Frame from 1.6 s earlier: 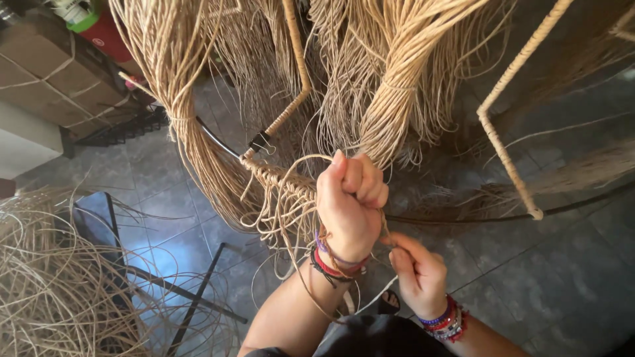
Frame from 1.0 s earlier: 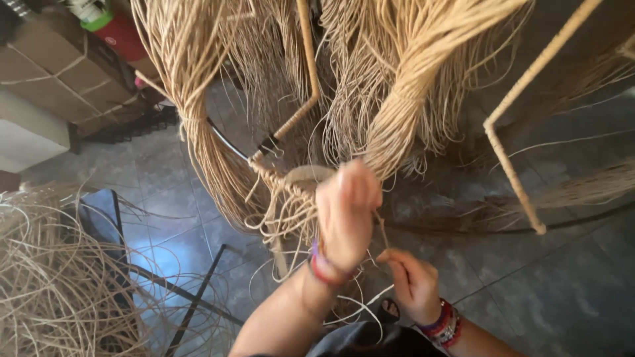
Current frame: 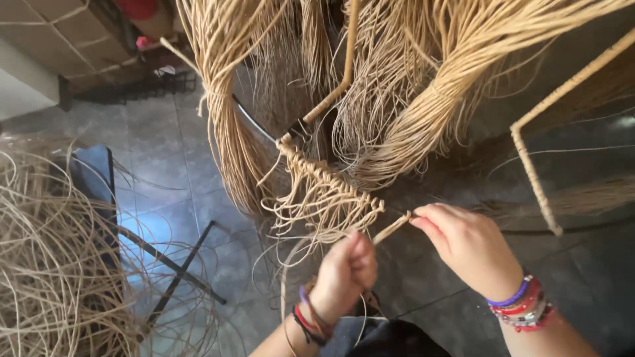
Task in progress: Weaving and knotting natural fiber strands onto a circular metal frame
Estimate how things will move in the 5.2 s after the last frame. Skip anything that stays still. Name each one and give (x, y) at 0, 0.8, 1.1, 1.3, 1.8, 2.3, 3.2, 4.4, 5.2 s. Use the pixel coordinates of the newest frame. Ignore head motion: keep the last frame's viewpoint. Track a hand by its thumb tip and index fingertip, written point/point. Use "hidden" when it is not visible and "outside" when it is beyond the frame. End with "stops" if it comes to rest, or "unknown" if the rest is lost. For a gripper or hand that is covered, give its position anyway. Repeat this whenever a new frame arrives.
tan fiber strand: hidden hidden hidden hidden hidden outside (3, 296) (29, 282) (49, 301)
left hand: (358, 235)/(357, 259) (259, 283)/(275, 267) (49, 330)/(60, 319) outside outside outside/(12, 337) (87, 314)/(95, 304) (115, 314)/(125, 315) (129, 314)/(146, 315)
right hand: (413, 224)/(419, 220) (312, 262)/(318, 228) (129, 341)/(100, 326) outside (34, 340)/(5, 335) outside (33, 298)/(41, 307) (66, 289)/(71, 302) (79, 289)/(80, 298)

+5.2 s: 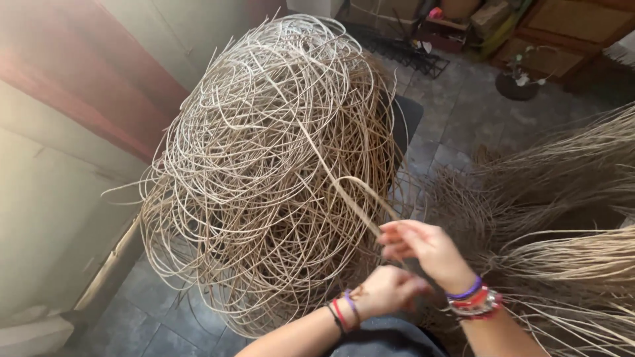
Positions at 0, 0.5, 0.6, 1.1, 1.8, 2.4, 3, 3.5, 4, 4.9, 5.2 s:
tan fiber strand: (363, 213) (370, 206) (378, 213) (400, 221) (404, 246) (440, 226) (493, 304) outside outside outside outside
left hand: (423, 282)/(427, 292) (388, 221)/(399, 231) (399, 233)/(411, 234) (416, 259)/(423, 259) (377, 212)/(390, 210) (432, 258)/(431, 262) (504, 260)/(516, 260) outside outside outside outside
right hand: (403, 229)/(387, 231) (415, 254)/(401, 253) (410, 245)/(397, 241) (403, 216)/(386, 217) (427, 276)/(432, 288) (436, 232)/(427, 237) (493, 336)/(473, 330) outside outside outside outside

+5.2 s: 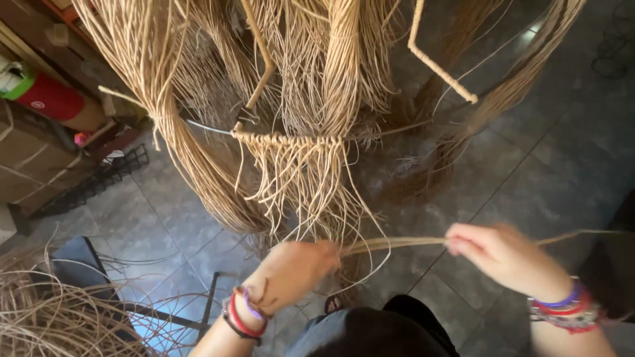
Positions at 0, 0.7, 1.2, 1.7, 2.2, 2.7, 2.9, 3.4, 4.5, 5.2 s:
tan fiber strand: (412, 241) (416, 196) (416, 193) (395, 184) (396, 180) (400, 155) (370, 120) (418, 159) (421, 145) (420, 154)
left hand: (349, 267)/(341, 243) (436, 217)/(408, 171) (415, 205)/(395, 183) (384, 195)/(383, 212) (382, 186)/(386, 204) (393, 183)/(396, 172) (391, 174)/(376, 142) (419, 198)/(418, 206) (437, 196)/(426, 198) (431, 187)/(431, 177)
right hand: (449, 245)/(450, 256) (418, 210)/(420, 210) (431, 182)/(439, 188) (414, 173)/(399, 177) (421, 177)/(425, 181) (437, 137)/(419, 133) (412, 116)/(407, 109) (428, 175)/(412, 167) (436, 157)/(431, 170) (430, 164)/(420, 159)

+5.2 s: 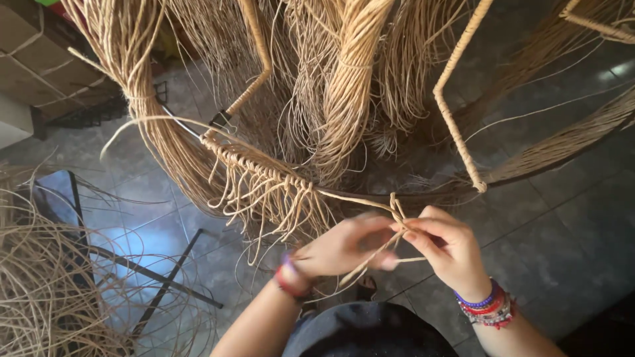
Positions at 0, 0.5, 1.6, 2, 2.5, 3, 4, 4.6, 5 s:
tan fiber strand: (399, 220) (394, 220) (393, 213) (389, 219) (376, 236) (369, 210) (380, 210) (362, 226) (302, 204)
left hand: (393, 267)/(402, 248) (391, 262)/(387, 271) (396, 256)/(399, 257) (358, 272)/(354, 274) (342, 217)/(368, 224) (309, 142)/(323, 185) (341, 233)/(349, 250) (319, 243)/(327, 282) (268, 222)/(276, 247)
right hand: (407, 234)/(398, 223) (407, 233)/(399, 217) (403, 233)/(394, 216) (394, 235)/(384, 215) (386, 239)/(382, 222) (382, 235)/(375, 221) (391, 245)/(377, 244) (388, 206)/(399, 207) (396, 206)/(406, 201)

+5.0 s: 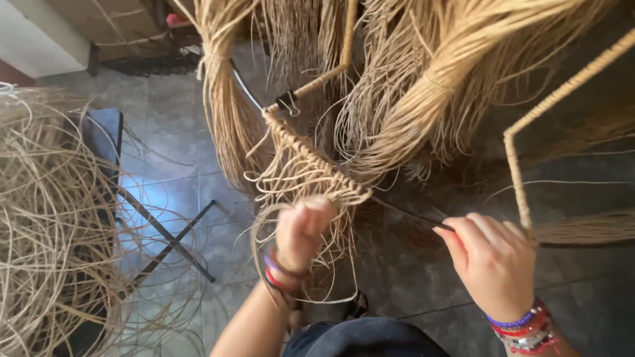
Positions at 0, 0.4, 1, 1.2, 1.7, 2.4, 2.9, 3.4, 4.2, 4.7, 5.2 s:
tan fiber strand: (342, 201) (363, 243) stops
tan fiber strand: hidden hidden hidden hidden hidden outside outside outside (33, 251) (35, 230) outside
left hand: (308, 210)/(306, 237) (306, 255)/(335, 237) outside outside outside outside outside (6, 251)/(30, 257) (74, 247)/(98, 242) outside (1, 255)/(46, 254)
right hand: (435, 229)/(446, 228) (414, 225)/(422, 205) (37, 305)/(19, 298) outside (5, 281)/outside outside outside (14, 256)/(25, 252) (17, 258)/(19, 235) (52, 231)/(62, 239) (52, 240)/(45, 231)

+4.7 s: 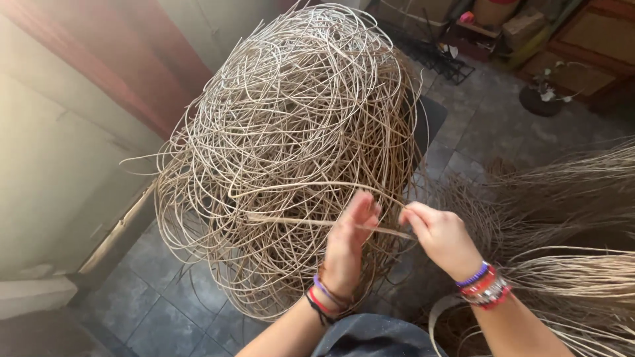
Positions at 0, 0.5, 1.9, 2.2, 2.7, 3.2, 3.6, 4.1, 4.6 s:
tan fiber strand: (392, 201) (377, 207) (444, 255) (455, 271) (507, 350) outside outside outside outside
left hand: (356, 219)/(371, 198) (402, 230)/(420, 248) (382, 202)/(395, 211) (415, 212)/(426, 229) (524, 331)/(539, 336) outside outside outside outside
right hand: (410, 217)/(405, 225) (430, 239)/(414, 218) (470, 273)/(449, 278) (480, 291)/(456, 298) outside outside outside outside outside

